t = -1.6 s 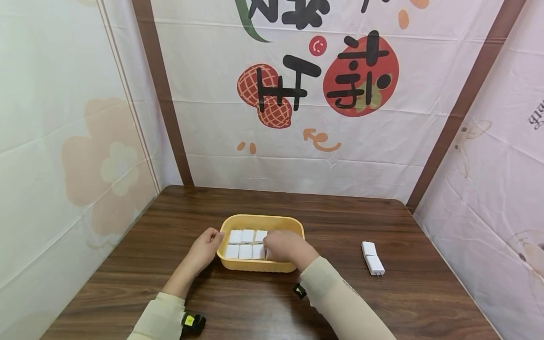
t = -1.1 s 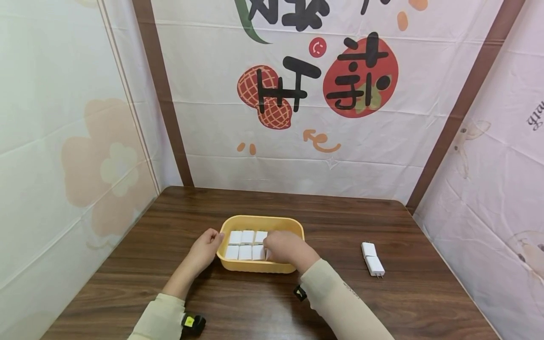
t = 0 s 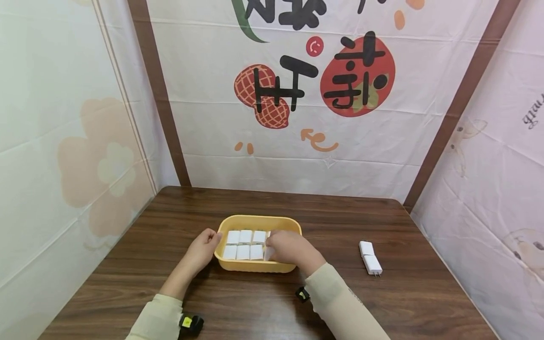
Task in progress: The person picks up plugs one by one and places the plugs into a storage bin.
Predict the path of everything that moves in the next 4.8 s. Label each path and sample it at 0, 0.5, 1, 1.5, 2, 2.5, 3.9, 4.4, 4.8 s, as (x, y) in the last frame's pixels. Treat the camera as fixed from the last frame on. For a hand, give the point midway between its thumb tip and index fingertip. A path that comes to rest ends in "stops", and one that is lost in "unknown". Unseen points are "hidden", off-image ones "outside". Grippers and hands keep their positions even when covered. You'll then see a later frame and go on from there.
right hand: (259, 254) (259, 255) (260, 254) (266, 244) (274, 238) (289, 232) (338, 235) (350, 240) (352, 244)

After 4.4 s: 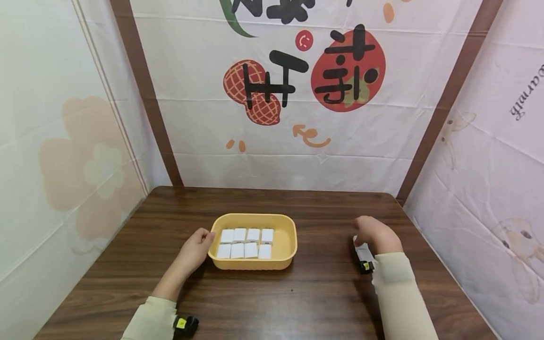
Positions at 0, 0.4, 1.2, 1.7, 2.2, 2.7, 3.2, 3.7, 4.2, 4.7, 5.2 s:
white plug: (360, 243) (359, 242) (359, 241) (358, 241) (358, 241) (358, 242) (355, 241) (350, 236) (344, 232) (335, 231) (324, 232)
right hand: (344, 235) (346, 239) (346, 241) (345, 241) (345, 242) (346, 242) (343, 239) (338, 234) (331, 230) (322, 229) (311, 231)

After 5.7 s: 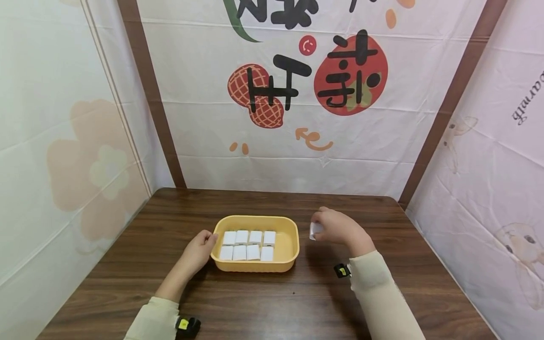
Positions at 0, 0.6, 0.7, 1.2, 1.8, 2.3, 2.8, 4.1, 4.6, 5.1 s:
white plug: (315, 231) (301, 229) (298, 229) (289, 230) (282, 234) (280, 235) (279, 238) hidden hidden hidden
right hand: (303, 232) (286, 231) (284, 232) (276, 232) (270, 236) stops

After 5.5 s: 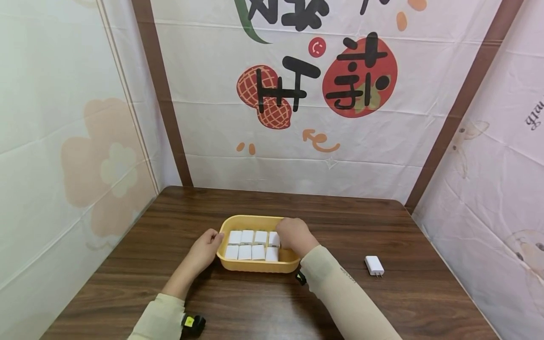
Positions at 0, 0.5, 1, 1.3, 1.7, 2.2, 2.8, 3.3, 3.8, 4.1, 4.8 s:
right hand: (274, 239) (274, 239) (274, 240) (275, 239) (275, 239) (275, 241) (276, 241) (286, 242) (294, 245) (303, 247) (321, 252)

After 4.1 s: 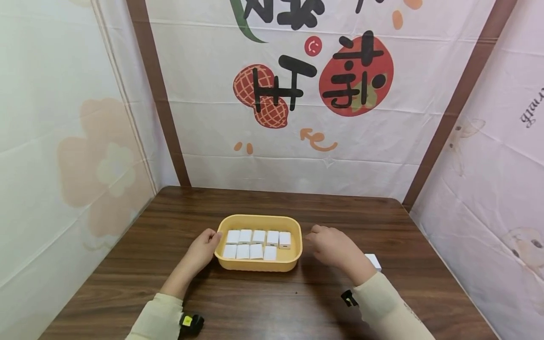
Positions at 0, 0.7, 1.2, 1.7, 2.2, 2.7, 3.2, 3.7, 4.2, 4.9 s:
white plug: (373, 261) (373, 261) (373, 261) (373, 261) (373, 261) (367, 263) (368, 263) (368, 263) (367, 262) (348, 248)
right hand: (301, 246) (318, 250) (331, 251) (343, 255) (351, 260) (357, 263) (357, 263) (357, 262) (354, 260) (334, 248)

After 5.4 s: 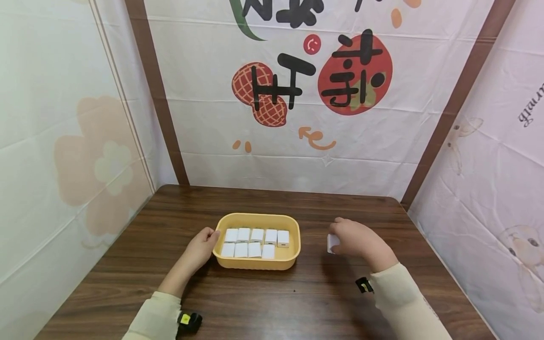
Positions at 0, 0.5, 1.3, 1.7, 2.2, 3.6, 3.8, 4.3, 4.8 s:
white plug: (333, 244) (321, 243) (300, 240) (291, 240) (283, 245) (279, 252) stops
right hand: (320, 244) (308, 244) (287, 243) (279, 243) (273, 246) stops

